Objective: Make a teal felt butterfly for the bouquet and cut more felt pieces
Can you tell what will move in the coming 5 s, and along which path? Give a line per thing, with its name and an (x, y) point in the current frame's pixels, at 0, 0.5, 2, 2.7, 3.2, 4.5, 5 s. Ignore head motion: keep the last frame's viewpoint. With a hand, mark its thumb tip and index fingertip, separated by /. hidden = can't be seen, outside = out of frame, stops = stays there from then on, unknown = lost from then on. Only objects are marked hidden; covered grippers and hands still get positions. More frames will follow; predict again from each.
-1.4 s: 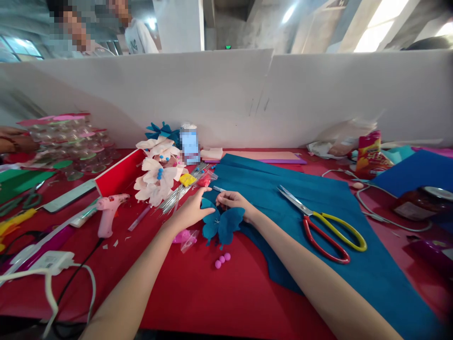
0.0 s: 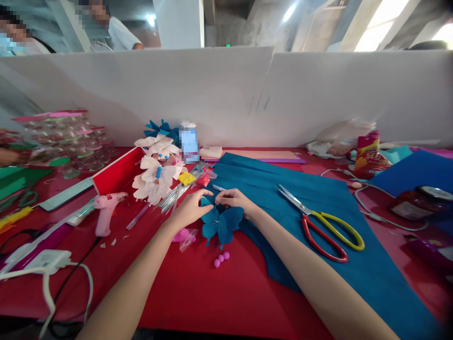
teal felt butterfly: (222, 223) (222, 224) (218, 227) (218, 227) (225, 219) (234, 225) (236, 236)
left hand: (212, 206)/(214, 195) (214, 208)/(215, 197) (215, 207)/(216, 198) (216, 202)/(215, 197) (200, 190)/(204, 196) (205, 206)/(204, 203) (206, 208)/(207, 206)
right hand: (215, 199)/(215, 203) (215, 200)/(215, 204) (227, 210)/(227, 212) (227, 210)/(226, 213) (225, 201)/(224, 199) (248, 224)/(244, 222) (240, 215)/(236, 211)

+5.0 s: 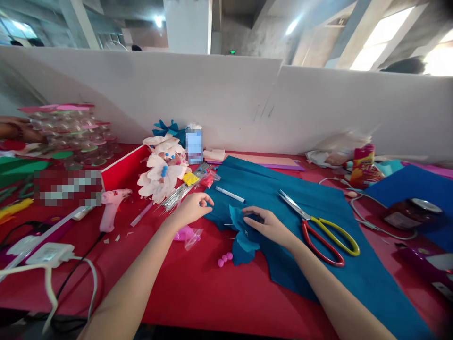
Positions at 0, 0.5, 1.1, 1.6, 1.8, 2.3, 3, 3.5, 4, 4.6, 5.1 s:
teal felt butterfly: (242, 236) (250, 224) stops
row of three pink beads: (225, 259) (225, 259) (229, 249) (228, 252) (228, 252) (228, 252) (224, 252) (223, 254) (276, 215) (291, 203) (293, 202)
pink hot glue gun: (112, 203) (112, 203) (112, 203) (112, 203) (112, 203) (112, 203) (110, 198) (107, 163) (204, 177) (245, 202) (247, 204)
long loose glue stick: hidden hidden (162, 250) (157, 254) (153, 245) (146, 237) stops
left hand: (212, 208)/(212, 207) (220, 220)/(215, 221) (225, 254)/(232, 250) (160, 250)/(158, 252) (157, 238)/(157, 241) (143, 228)/(144, 231) (111, 209)/(108, 216) (106, 178)/(104, 182) (207, 195)/(191, 190) (239, 210)/(228, 203) (237, 211)/(229, 204)
right hand: (244, 217)/(240, 213) (259, 206)/(261, 203) (271, 205)/(269, 200) (266, 215)/(261, 212) (266, 216)/(260, 214) (262, 222)/(255, 221) (227, 256)/(222, 250) (226, 259)/(218, 247) (276, 211)/(267, 209) (295, 197)/(286, 196) (296, 195)/(288, 195)

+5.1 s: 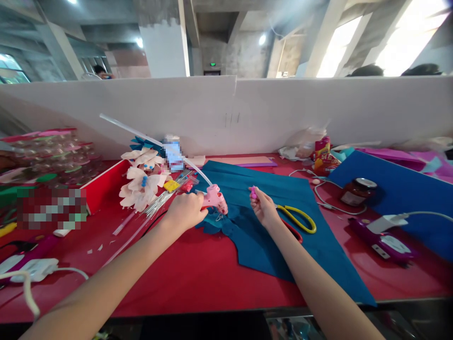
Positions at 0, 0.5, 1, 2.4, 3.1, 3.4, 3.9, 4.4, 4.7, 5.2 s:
row of three pink beads: (253, 194) (253, 194) (253, 194) (254, 194) (234, 198) (233, 201) (230, 204) (233, 202) (232, 203) (223, 212)
pink hot glue gun: (212, 199) (213, 200) (210, 198) (208, 193) (143, 183) (74, 211) (80, 221) (90, 217) (92, 215) (85, 221)
left hand: (204, 207)/(198, 202) (202, 205)/(199, 201) (197, 204)/(195, 201) (197, 203)/(193, 197) (147, 198)/(136, 199) (86, 218)/(73, 232) (86, 225)/(76, 236) (94, 225)/(84, 229) (95, 223)/(90, 226) (184, 224)/(189, 211)
right hand: (254, 187)/(250, 188) (254, 187)/(250, 188) (254, 187)/(251, 188) (254, 187)/(251, 188) (234, 199)/(233, 197) (230, 203)/(229, 200) (229, 206)/(229, 204) (232, 203)/(231, 202) (230, 205)/(229, 204) (226, 216)/(221, 209)

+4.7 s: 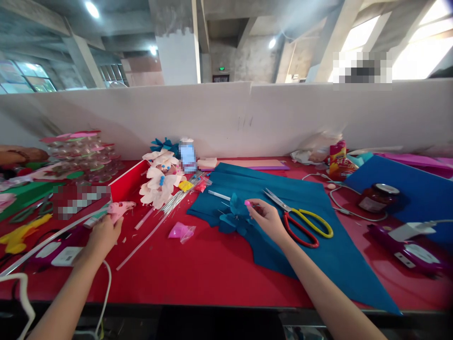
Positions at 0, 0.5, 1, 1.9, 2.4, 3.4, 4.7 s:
row of three pink beads: (248, 204) (240, 212) (239, 212) (237, 214) stops
left hand: (120, 217)/(115, 220) (206, 221)/(209, 209) (236, 212)/(243, 204) (230, 209)/(241, 204) (231, 212)/(239, 211) (215, 221)/(223, 217) (207, 220)/(207, 208)
right hand: (247, 205)/(245, 204) (243, 216)/(238, 209) (244, 216)/(241, 210) (242, 217)/(239, 215) (246, 217)/(237, 217) (247, 222)/(235, 219) (250, 211)/(246, 208)

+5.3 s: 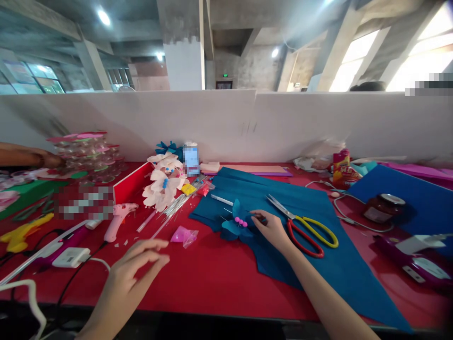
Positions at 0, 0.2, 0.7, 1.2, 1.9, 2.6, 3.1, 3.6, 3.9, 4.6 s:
small bag of pink beads: (184, 236) (184, 236) (194, 234) (196, 242) (196, 242) (186, 234) (181, 225) (182, 226) (184, 233) (192, 242)
single pink bead: hidden hidden hidden hidden hidden (208, 230) (197, 240) hidden hidden hidden
left hand: (161, 255)/(167, 255) (161, 270)/(163, 252) (196, 235)/(198, 228) (194, 244)/(199, 238) (198, 245)/(199, 241) (189, 235)/(189, 230) (195, 245)/(199, 231) (187, 234)/(177, 214) (183, 238)/(184, 224) (188, 244)/(196, 232)
right hand: (253, 217)/(249, 214) (250, 218)/(248, 214) (226, 234)/(217, 227) (201, 240)/(196, 238) (201, 243)/(192, 242) (206, 226)/(201, 225) (197, 238)/(193, 238) (197, 234)/(194, 234) (203, 232)/(197, 230) (196, 240)/(192, 242)

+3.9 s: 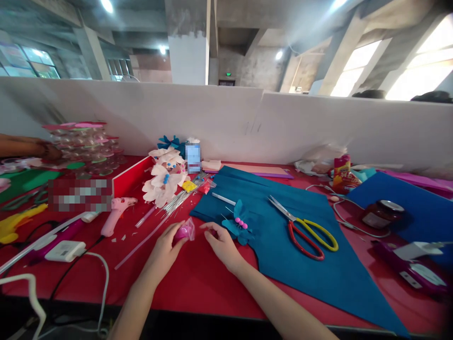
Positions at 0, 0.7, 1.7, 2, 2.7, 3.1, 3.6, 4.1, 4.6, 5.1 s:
small bag of pink beads: (185, 230) (195, 240) (185, 229) (180, 227) stops
single pink bead: hidden hidden hidden (199, 230) (192, 237) (191, 241) (191, 241) (204, 254) (198, 259) (198, 259)
single pink bead: hidden hidden (210, 228) (205, 230) (204, 236) (205, 240) (207, 234) (211, 248) (215, 259) (215, 259)
left hand: (184, 235)/(185, 221) (189, 242)/(197, 229) (179, 233)/(183, 223) (195, 240)/(195, 220) (191, 238)/(194, 232) (192, 241)/(193, 239) (195, 241)/(196, 237) (199, 257)/(210, 248) (198, 274)/(201, 260) (152, 294)/(161, 275)
right hand: (205, 230)/(199, 228) (199, 238)/(194, 239) (206, 225)/(203, 230) (206, 229)/(202, 232) (201, 240)/(197, 234) (199, 242)/(198, 239) (200, 236)/(202, 238) (220, 258)/(209, 250) (226, 280)/(211, 256) (220, 288)/(203, 271)

